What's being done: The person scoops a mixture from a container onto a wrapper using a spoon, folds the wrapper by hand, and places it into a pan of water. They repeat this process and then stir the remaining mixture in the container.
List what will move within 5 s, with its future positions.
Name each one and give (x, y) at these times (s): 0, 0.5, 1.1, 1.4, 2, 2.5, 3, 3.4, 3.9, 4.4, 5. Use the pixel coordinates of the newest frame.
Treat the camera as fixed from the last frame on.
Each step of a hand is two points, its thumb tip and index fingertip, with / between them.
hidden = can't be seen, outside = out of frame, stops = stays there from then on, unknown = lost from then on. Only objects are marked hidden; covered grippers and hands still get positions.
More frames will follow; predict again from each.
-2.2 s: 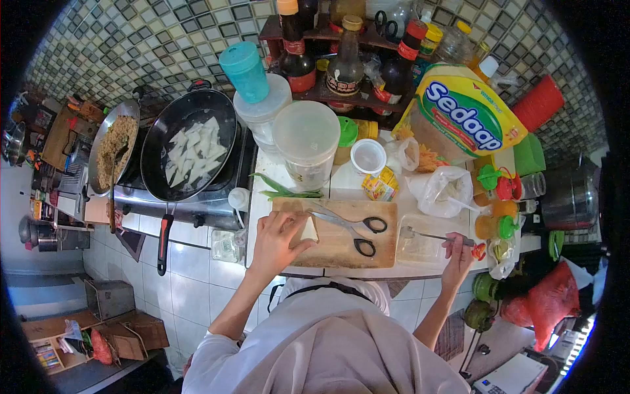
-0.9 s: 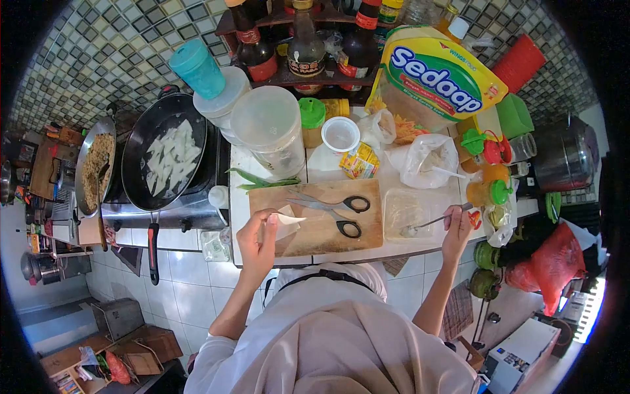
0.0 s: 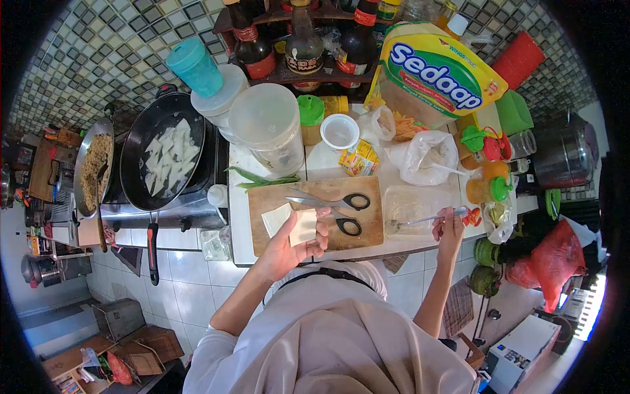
long metal spoon: (428, 220) (428, 219) (447, 219) (468, 220) (397, 294) (377, 262) (387, 226) (386, 220) (379, 216) stops
square white dough wrapper: (303, 227) (311, 233) (318, 229) (351, 222) (355, 210) (349, 202) (345, 199) (344, 201) (348, 201) (347, 205) (345, 207)
left hand: (290, 209)/(327, 212) (296, 215)/(330, 225) (304, 213)/(337, 220) (340, 202)/(369, 206) (340, 195)/(368, 187) (327, 182)/(366, 177) (327, 183)/(352, 176) (325, 186)/(352, 185) (321, 196)/(345, 190) (324, 202)/(340, 198) (322, 202)/(340, 197)
right hand: (452, 208)/(441, 215) (453, 206)/(442, 213) (482, 211)/(471, 213) (506, 215)/(493, 213) (469, 277)/(449, 256) (442, 267)/(428, 255) (450, 219)/(434, 221) (439, 210)/(428, 216) (432, 210)/(422, 215) (431, 208)/(418, 214) (426, 208)/(417, 215)

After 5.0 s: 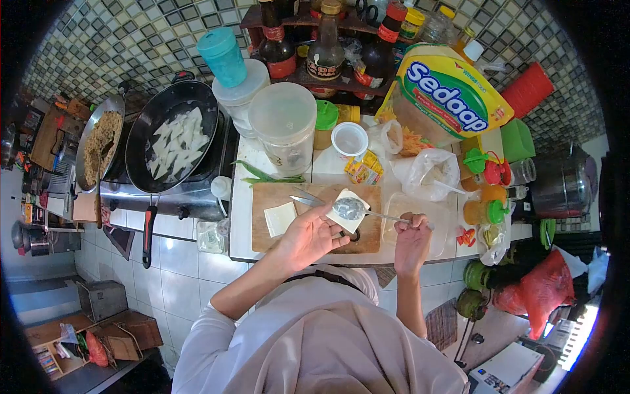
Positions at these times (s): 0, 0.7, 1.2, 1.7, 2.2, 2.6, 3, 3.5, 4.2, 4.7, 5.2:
long metal spoon: (382, 216) (392, 211) (409, 204) (428, 220) (430, 226) stops
square white dough wrapper: (348, 211) (349, 212) (344, 204) (348, 203) (354, 221) (361, 226) (363, 224) (362, 226) (360, 227) (355, 229) (353, 230)
left hand: (328, 203)/(345, 201) (331, 204)/(347, 202) (324, 198)/(339, 195) (329, 200)/(348, 197) (338, 210)/(357, 211) (342, 216)/(355, 213) (344, 219)/(364, 217) (354, 233)/(360, 223) (358, 236)/(363, 219) (348, 229)/(351, 220) (343, 217)/(352, 214)
right hand: (425, 220)/(416, 226) (428, 222)/(420, 227) (442, 224)/(434, 226) (453, 228)/(445, 225) (454, 229)/(464, 227) (365, 249)/(365, 250) (362, 246)/(365, 241) (368, 225)/(373, 220) (369, 222)/(372, 220) (365, 227)/(374, 224) (363, 229)/(375, 229)

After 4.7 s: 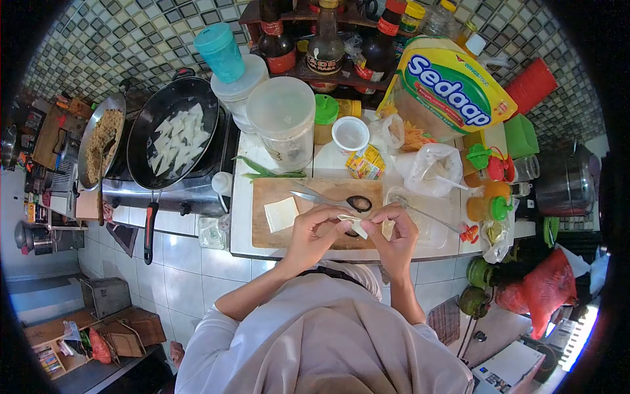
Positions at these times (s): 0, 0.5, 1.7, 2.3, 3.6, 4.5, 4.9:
square white dough wrapper: (355, 225) (353, 226) (346, 235) (173, 145) hidden hidden hidden
square white dough wrapper: (282, 214) (282, 214) (282, 214) (282, 214) (282, 214) (286, 219) (357, 261)
left hand: (348, 224)/(351, 215) (342, 212)/(352, 209) (350, 243)/(353, 231) (167, 149)/(169, 146) (174, 166)/(175, 162) (290, 217)/(286, 203) (358, 256)/(370, 242)
right hand: (365, 223)/(374, 219) (363, 225)/(375, 224) (356, 232)/(366, 224) (393, 213)/(396, 206) (456, 230)/(466, 223) (463, 228)/(447, 227) (453, 234)/(441, 236)

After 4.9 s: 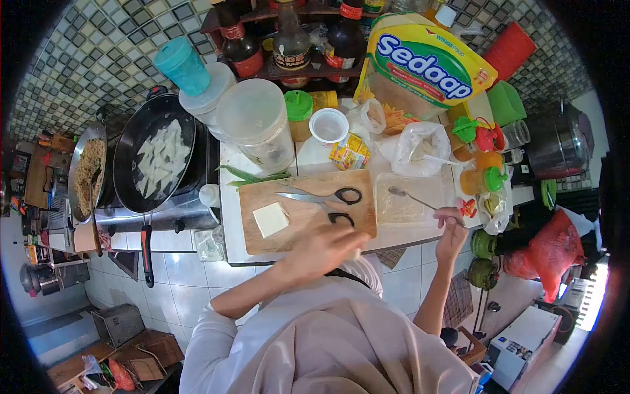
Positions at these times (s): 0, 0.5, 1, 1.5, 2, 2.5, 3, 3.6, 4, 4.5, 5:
long metal spoon: (425, 204) (405, 203) (400, 222) (411, 213) (420, 216) (426, 206) (422, 215) (402, 224) (418, 200) (411, 214) (415, 209)
left hand: (352, 249)/(363, 234) (372, 260)/(391, 233) (370, 261)/(389, 233) (368, 258)/(388, 226) stops
right hand: (449, 213)/(437, 216) (410, 229)/(410, 219) (403, 249)/(403, 239) (423, 240)/(423, 234) (455, 225)/(437, 229) (457, 221)/(442, 224) (455, 225)/(439, 228) (418, 238)/(417, 236) (435, 213)/(427, 215) (422, 232)/(420, 232) (422, 225)/(424, 224)

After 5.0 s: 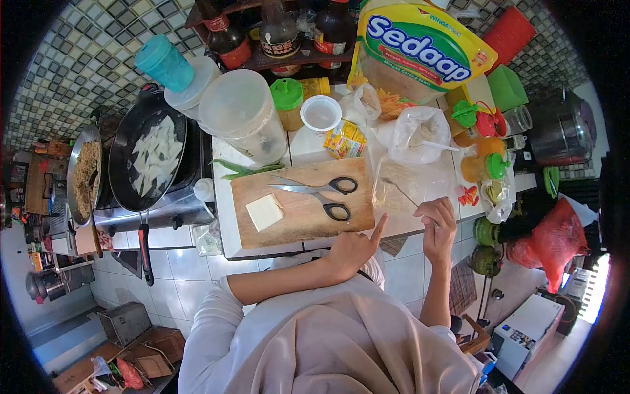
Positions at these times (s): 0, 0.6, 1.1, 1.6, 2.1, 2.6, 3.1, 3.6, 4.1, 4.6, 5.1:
long metal spoon: (411, 200) (421, 199) (426, 203) (408, 199) (409, 199) (411, 201) (417, 203) (427, 202) (442, 221) (444, 233) (439, 231)
right hand: (421, 215)/(423, 214) (441, 213)/(434, 216) (453, 216)/(439, 220) (420, 219)/(420, 213) (420, 217)/(422, 215) (423, 217)/(425, 214) (434, 217)/(431, 214) (456, 209)/(441, 212) (469, 228)/(455, 232) (463, 241)/(452, 244) (458, 238)/(447, 241)

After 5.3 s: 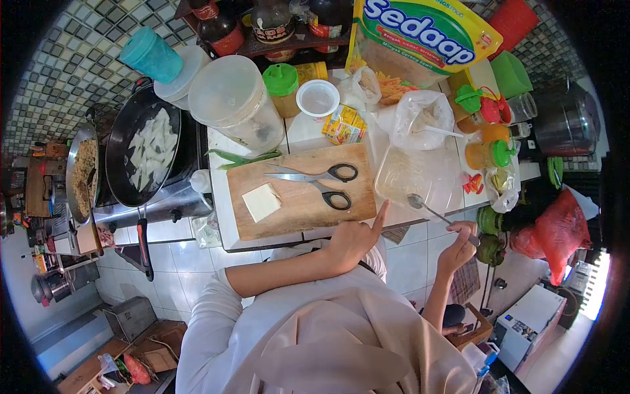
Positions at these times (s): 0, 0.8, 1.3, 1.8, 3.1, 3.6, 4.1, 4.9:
long metal spoon: (443, 219) (423, 202) (419, 203) (423, 197) (438, 188) (414, 209) (402, 211) (405, 212)
square white dough wrapper: hidden hidden hidden hidden (359, 186) (348, 182) (347, 180) (353, 183)
left hand: (361, 238)/(385, 201) (358, 240)/(383, 203) (359, 239)/(383, 201) (359, 239)/(382, 201) (348, 187)/(351, 168) (327, 178)/(339, 173) stops
right hand: (467, 226)/(451, 229) (450, 216)/(432, 216) (450, 213)/(434, 216) (455, 198)/(442, 207) (494, 223)/(474, 212) (459, 252)/(435, 234) (447, 261)/(430, 242) (444, 270)/(426, 248)

